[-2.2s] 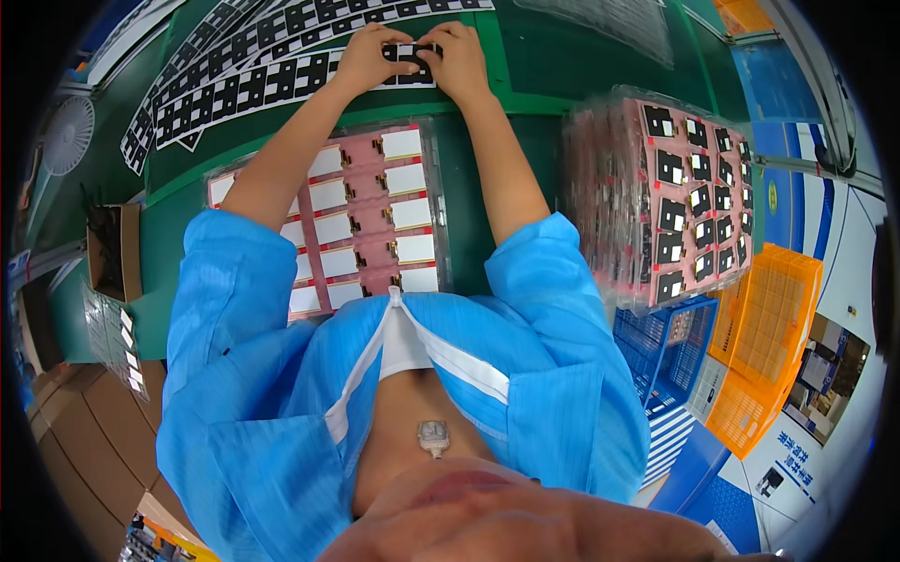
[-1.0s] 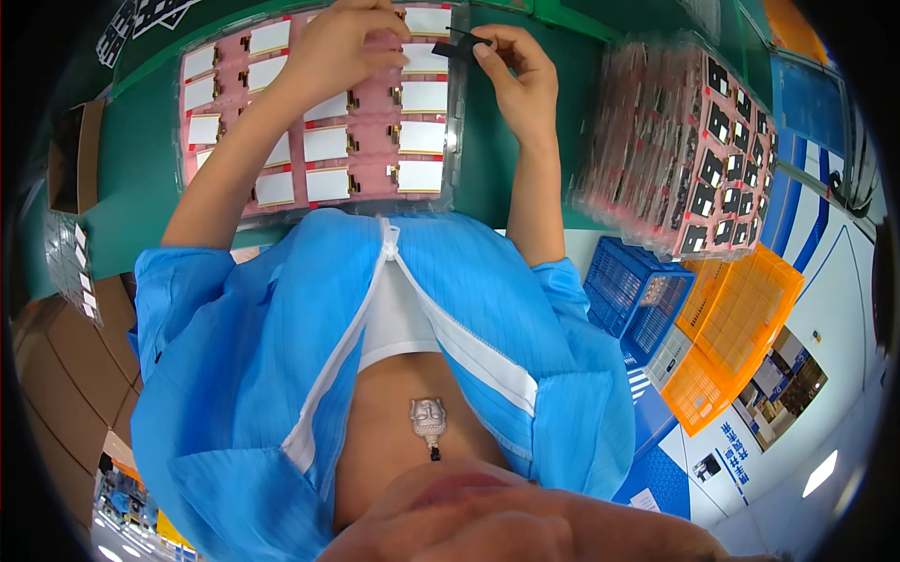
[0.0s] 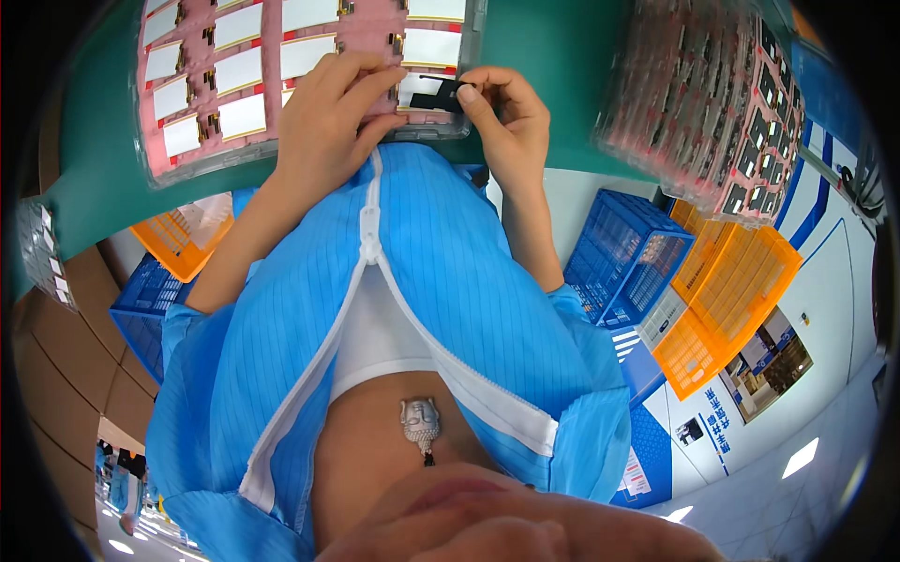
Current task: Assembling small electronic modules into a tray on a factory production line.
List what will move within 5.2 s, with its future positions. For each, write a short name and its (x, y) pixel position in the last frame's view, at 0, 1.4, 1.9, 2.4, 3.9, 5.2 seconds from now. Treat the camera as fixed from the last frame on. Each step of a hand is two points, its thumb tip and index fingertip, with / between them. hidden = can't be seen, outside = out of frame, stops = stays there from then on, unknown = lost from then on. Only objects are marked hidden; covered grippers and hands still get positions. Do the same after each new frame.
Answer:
black die-cut adhesive film: (443, 94) (570, 115) (566, 98) (572, 104) (449, 94) (443, 96)
left hand: (391, 119)/(402, 75) (191, 222)/(202, 200) (223, 220)/(233, 208) (242, 251)/(246, 246) (395, 117)/(406, 71) (392, 114)/(404, 69)
right hand: (455, 90)/(460, 81) (576, 118)/(590, 112) (572, 97)/(584, 88) (575, 105)/(587, 96) (459, 89)/(473, 83) (449, 87)/(462, 80)

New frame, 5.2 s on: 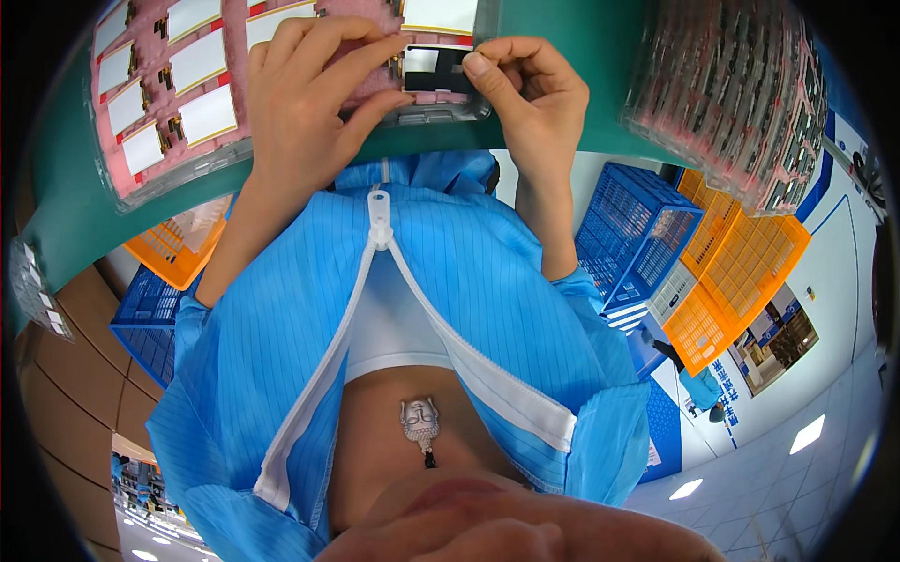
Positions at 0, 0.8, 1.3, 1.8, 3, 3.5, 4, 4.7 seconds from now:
black die-cut adhesive film: hidden hidden hidden hidden hidden hidden outside (439, 7)
right hand: (459, 58)/(474, 50) (455, 61)/(470, 51) (454, 60)/(468, 48) (444, 69)/(469, 56) unknown

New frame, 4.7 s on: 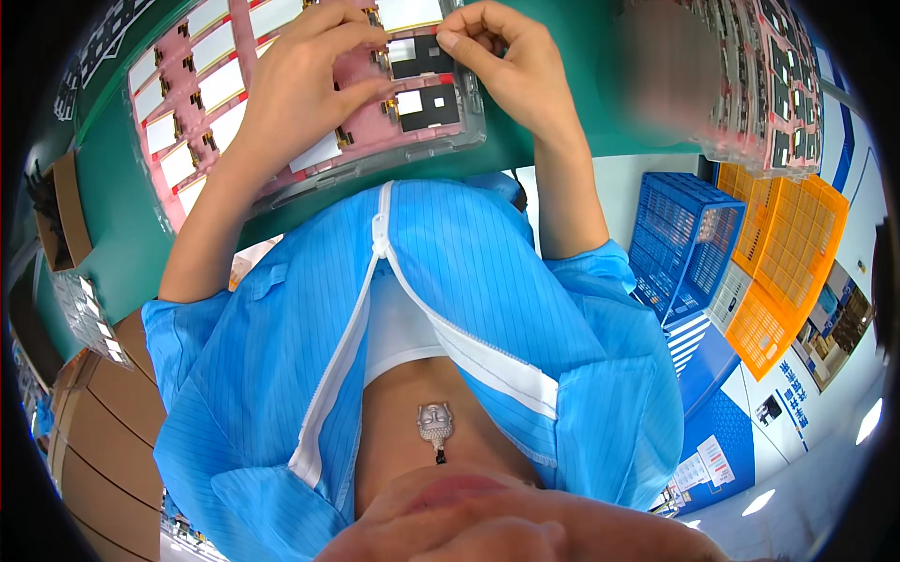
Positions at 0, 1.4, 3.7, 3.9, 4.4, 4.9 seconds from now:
black die-cut adhesive film: hidden hidden outside outside (414, 7) (412, 9)
left hand: (371, 85)/(378, 38) (372, 83)/(375, 40) outside (354, 31)/(365, 4) (363, 36)/outside (364, 35)/outside
right hand: (436, 39)/(441, 41) (437, 43)/(442, 38) outside outside outside outside

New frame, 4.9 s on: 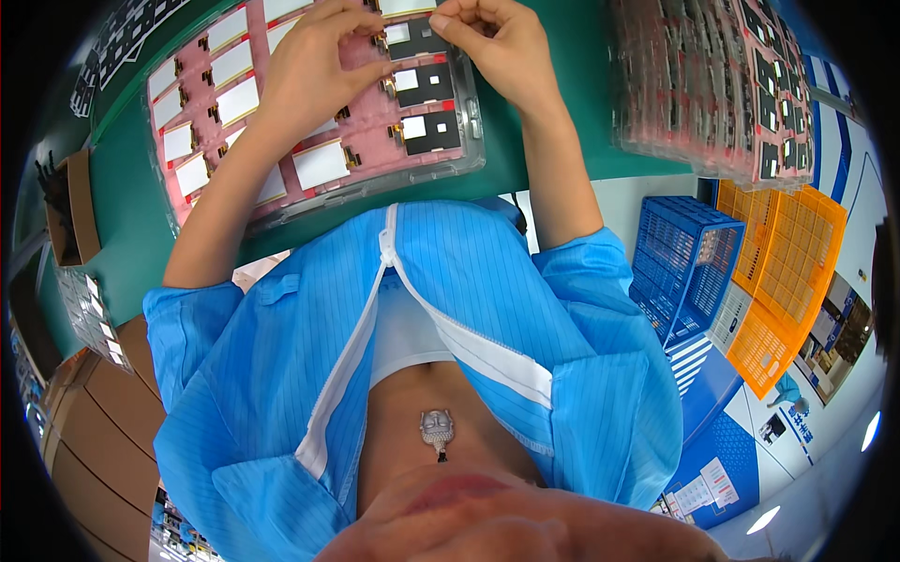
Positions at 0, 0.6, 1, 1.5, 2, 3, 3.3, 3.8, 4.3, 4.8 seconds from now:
left hand: (373, 62)/(374, 25) (371, 62)/(373, 26) (370, 65)/(373, 26) (376, 61)/(378, 22) outside outside outside outside outside outside
right hand: (430, 23)/(435, 24) (429, 25)/(434, 25) (428, 28)/(436, 26) (429, 22)/(441, 18) outside outside outside outside outside outside

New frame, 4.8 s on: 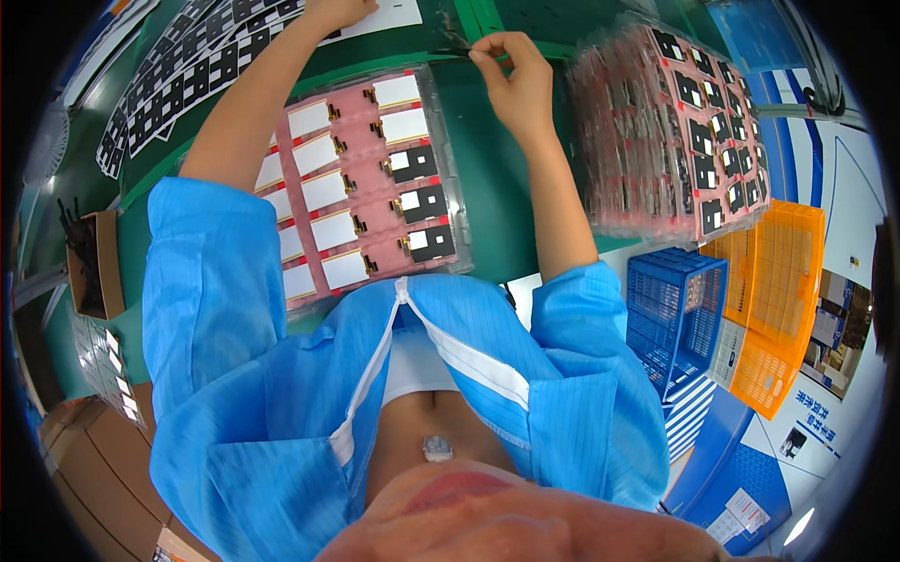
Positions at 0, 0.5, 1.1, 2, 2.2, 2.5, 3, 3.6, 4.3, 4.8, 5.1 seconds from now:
black die-cut adhesive film: (453, 53) (467, 64) (459, 77) (410, 118) (409, 119) (408, 120) stops
left hand: (370, 7)/(363, 8) (366, 9)/(357, 8) outside (397, 140)/(394, 110) (377, 144)/(371, 115) (375, 144)/(370, 115) (373, 145)/(368, 116) (374, 144)/(367, 115) (379, 141)/(376, 111) (325, 34)/(317, 10) (332, 36)/(319, 15)
right hand: (474, 54)/(480, 50) (482, 67)/(488, 63) (477, 78)/(483, 73) (428, 98)/(429, 95) (423, 100)/(425, 99) (420, 100)/(422, 100) (418, 102)/(420, 102) (419, 104)/(423, 102) (417, 96)/(418, 91) (339, 19)/(334, 13) (343, 15)/(346, 13)

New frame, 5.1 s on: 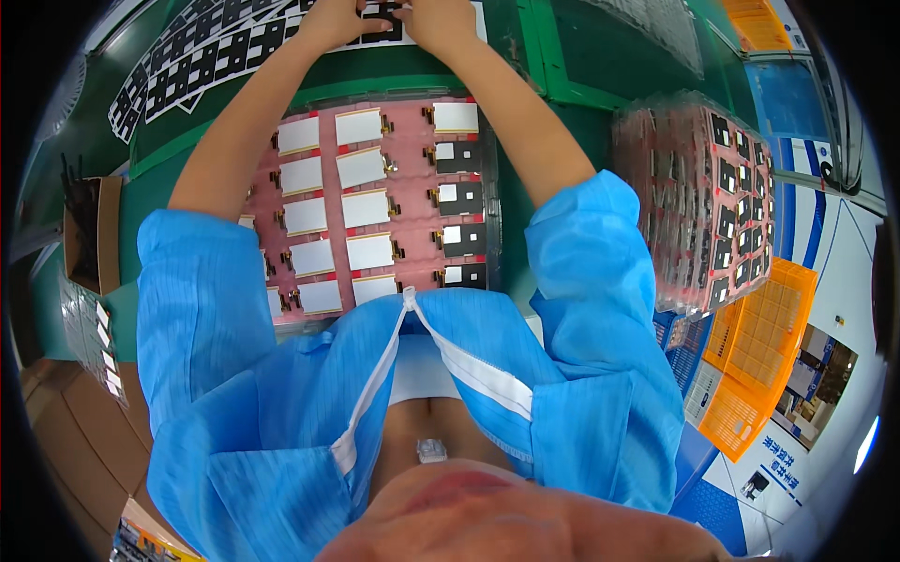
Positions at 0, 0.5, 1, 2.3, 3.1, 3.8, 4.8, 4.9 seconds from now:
black die-cut adhesive film: (404, 21) (458, 28) (464, 93) (442, 98) (441, 98) (443, 97) (469, 117) (469, 117)
left hand: (380, 32)/(369, 7) (374, 25)/(364, 4) (414, 119)/(422, 84) (407, 116)/(413, 87) (408, 117)/(413, 87) (415, 119)/(419, 89) (378, 21)/(373, 13) (382, 20)/(376, 12)
right hand: (397, 13)/(400, 11) (475, 27)/(483, 28) (478, 88)/(486, 86) (462, 90)/(468, 90) (463, 94)/(473, 94) (468, 99)/(474, 87) (397, 41)/(402, 22) (399, 40)/(404, 24)

